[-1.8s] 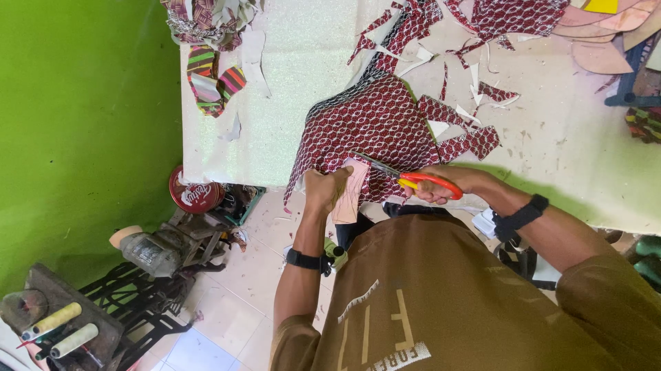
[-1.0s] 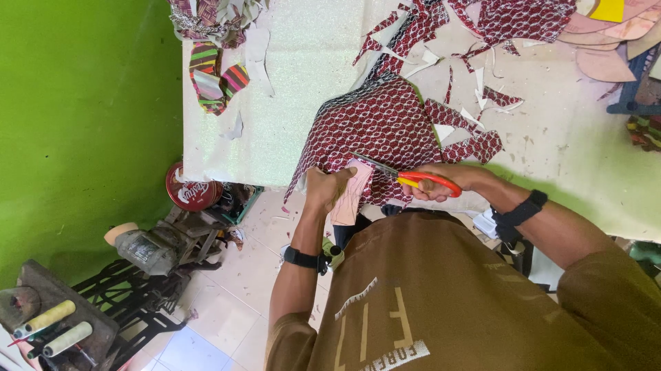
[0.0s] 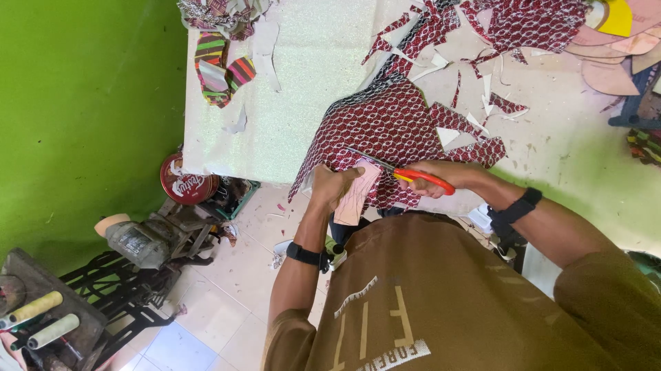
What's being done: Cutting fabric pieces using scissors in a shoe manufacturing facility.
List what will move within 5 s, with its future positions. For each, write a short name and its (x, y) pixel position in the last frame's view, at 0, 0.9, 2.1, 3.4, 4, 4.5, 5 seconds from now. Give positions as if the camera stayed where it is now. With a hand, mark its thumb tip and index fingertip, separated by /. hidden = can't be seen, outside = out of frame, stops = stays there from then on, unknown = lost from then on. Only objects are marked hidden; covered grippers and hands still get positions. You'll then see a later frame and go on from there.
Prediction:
scissors with red and yellow handles: (398, 171) (431, 106) (398, 83) (373, 108) (395, 181) (405, 186) (405, 180)
pink pattern template: (355, 192) (369, 165) (324, 127) (300, 124) (299, 130) (312, 139) (326, 142)
large maroon patterned fabric piece: (376, 132) (373, 96) (351, 94) (355, 98) (370, 122) (382, 127) (393, 129)
left hand: (361, 172)/(353, 171) (395, 139)/(391, 129) (305, 101)/(311, 103) (318, 126)/(319, 119) (323, 139)/(318, 133) (337, 143)/(331, 137) (351, 151)/(346, 144)
right hand: (407, 190)/(404, 190) (411, 143)/(416, 131) (360, 120)/(378, 107) (334, 129)/(353, 127) (398, 197)/(391, 192) (416, 210)/(402, 202) (413, 199)/(397, 196)

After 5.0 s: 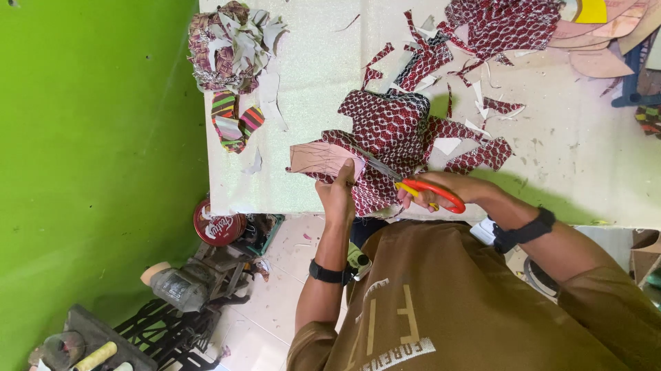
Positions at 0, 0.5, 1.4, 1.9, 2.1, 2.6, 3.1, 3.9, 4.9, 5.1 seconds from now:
scissors with red and yellow handles: (404, 182) (399, 180) (386, 173) (382, 172) (382, 172) (379, 169) (375, 164) (367, 162) (343, 159) (347, 167)
pink pattern template: (325, 160) (321, 160) (322, 163) (322, 164) (323, 162) (324, 163) (321, 162) (321, 160) (301, 144) (301, 143)
large maroon patterned fabric piece: (384, 137) (380, 136) (373, 138) (370, 136) (370, 135) (368, 134) (368, 131) (368, 132) (341, 135) (342, 133)
left hand: (349, 164)/(344, 158) (345, 162)/(341, 157) (347, 168)/(344, 169) (346, 168)/(344, 171) (348, 169)/(344, 168) (349, 170)/(345, 167) (346, 171)/(343, 168) (343, 171)/(340, 167) (318, 165)/(318, 155) (318, 167)/(317, 151)
right hand: (413, 199)/(400, 199) (409, 199)/(404, 200) (396, 178)/(394, 193) (392, 197)/(392, 188) (397, 199)/(389, 189) (394, 199)/(385, 186) (383, 158)/(384, 182) (373, 184)/(375, 179) (367, 184)/(345, 178) (364, 198)/(345, 185)

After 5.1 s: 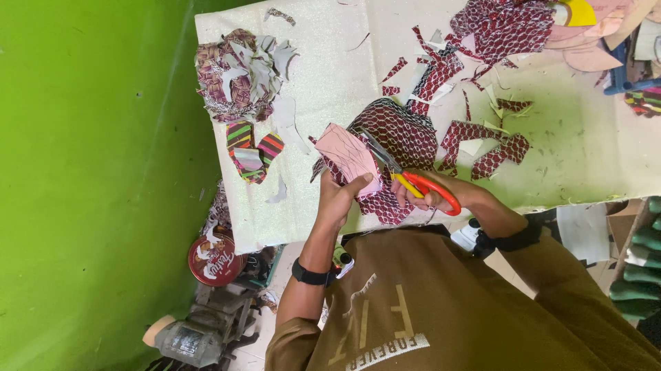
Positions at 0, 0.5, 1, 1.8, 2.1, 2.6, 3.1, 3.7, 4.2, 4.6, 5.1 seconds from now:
scissors with red and yellow handles: (400, 172) (400, 178) (401, 180) (398, 182) (397, 181) (398, 169) (421, 156) (454, 168) (492, 179) (525, 167) (563, 159)
pink pattern template: (348, 157) (353, 162) (355, 163) (354, 170) (354, 168) (360, 171) (374, 160) (423, 177) (464, 185) (486, 173) (515, 172)
left hand: (370, 177)/(364, 162) (371, 185)/(367, 168) (373, 187)/(369, 170) (373, 191)/(369, 174) (372, 192)/(368, 176) (378, 194)/(375, 177) (392, 186)/(390, 170) (419, 167)/(423, 160) (464, 169)/(461, 166) (483, 156)/(468, 120) (489, 159)/(484, 130)
right hand: (432, 199)/(394, 191) (408, 189)/(397, 193) (421, 216)/(402, 196) (419, 212)/(398, 199) (406, 217)/(398, 198) (401, 196)/(392, 185) (404, 183)/(410, 165) (433, 189)/(447, 173) (474, 200)/(474, 166) (502, 200)/(511, 182) (540, 190)/(549, 175)

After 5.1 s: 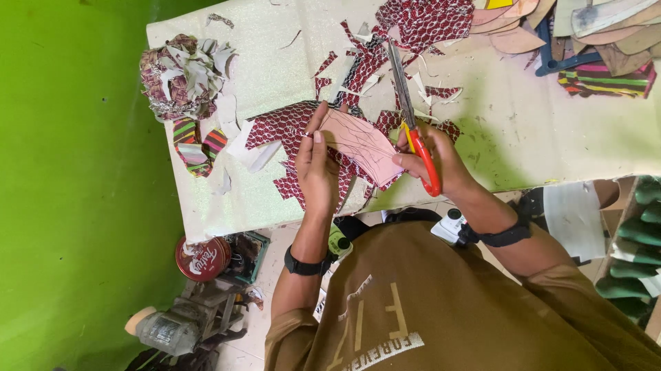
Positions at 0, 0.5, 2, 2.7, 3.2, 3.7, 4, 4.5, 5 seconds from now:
scissors with red and yellow handles: (412, 130) (430, 122) (401, 140) (447, 162) (426, 176) (417, 180) (410, 181) (404, 188) (394, 192)
pink pattern template: (362, 144) (379, 147) (375, 148) (345, 187) (358, 200) (359, 203) (356, 204) (350, 209) (342, 218)
left hand: (322, 131)/(324, 105) (341, 144)/(335, 108) (358, 139)/(364, 135) (342, 167)/(343, 173) (365, 179)/(358, 195) (369, 180)/(358, 197) (364, 180)/(351, 201) (357, 184)/(343, 207) (350, 193)/(339, 209)
right hand: (395, 162)/(402, 147) (410, 155)/(416, 145) (390, 169)/(394, 147) (455, 197)/(428, 171) (446, 214)/(424, 188) (431, 220)/(419, 192) (422, 217)/(419, 193) (429, 221)/(408, 201) (423, 229)/(401, 205)

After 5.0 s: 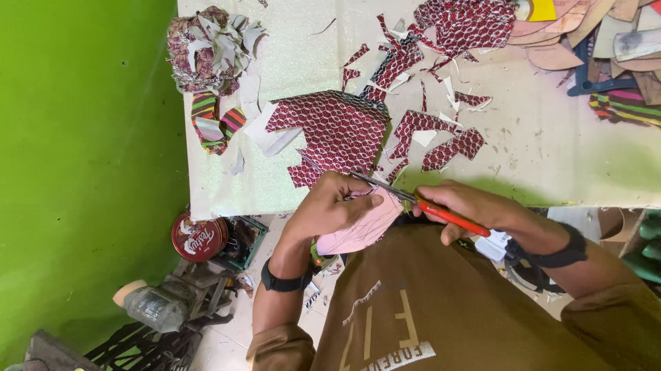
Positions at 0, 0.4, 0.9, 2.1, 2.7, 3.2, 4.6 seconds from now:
scissors with red and yellow handles: (418, 201) (429, 169) (401, 159) (394, 144) (396, 152) (393, 148) (375, 144)
pink pattern template: (366, 222) (361, 217) (355, 209) (322, 194) (324, 202) (323, 201) (322, 171)
left hand: (378, 197)/(363, 211) (371, 197)/(355, 214) (367, 185)/(363, 193) (319, 167)/(324, 169) (324, 172)/(324, 179) (322, 172)/(323, 178) (318, 162)/(311, 145)
right hand: (448, 244)/(421, 214) (423, 200)/(418, 183) (383, 192)/(383, 174) (355, 174)/(357, 158) (355, 178)/(362, 167) (353, 173)/(360, 163) (338, 170)/(352, 162)

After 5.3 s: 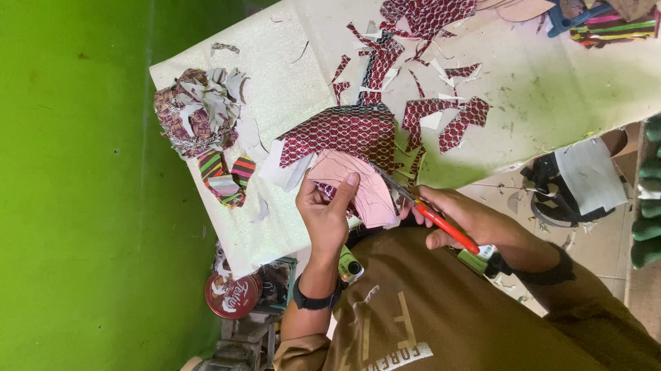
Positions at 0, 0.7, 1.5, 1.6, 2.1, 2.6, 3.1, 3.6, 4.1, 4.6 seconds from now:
scissors with red and yellow handles: (416, 202) (465, 198) (522, 187) (528, 185) (574, 178) (583, 172) (604, 170) (601, 170) (600, 168) (588, 168)
pink pattern template: (360, 185) (416, 177) (479, 172) (495, 169) (549, 165) (565, 162) stops
left hand: (351, 178)/(341, 167) (408, 167)/(394, 157) (470, 163)/(458, 153) (484, 161)/(473, 150) (540, 155)/(531, 144) (558, 151)/(548, 138) stops
right hand: (421, 249)/(407, 211) (480, 237)/(466, 216) (546, 236)/(504, 187) (554, 237)/(519, 194) (610, 233)/(570, 195) (619, 226)/(572, 182) outside/(576, 180) outside/(581, 186) outside/(585, 186) (647, 228)/(580, 182)

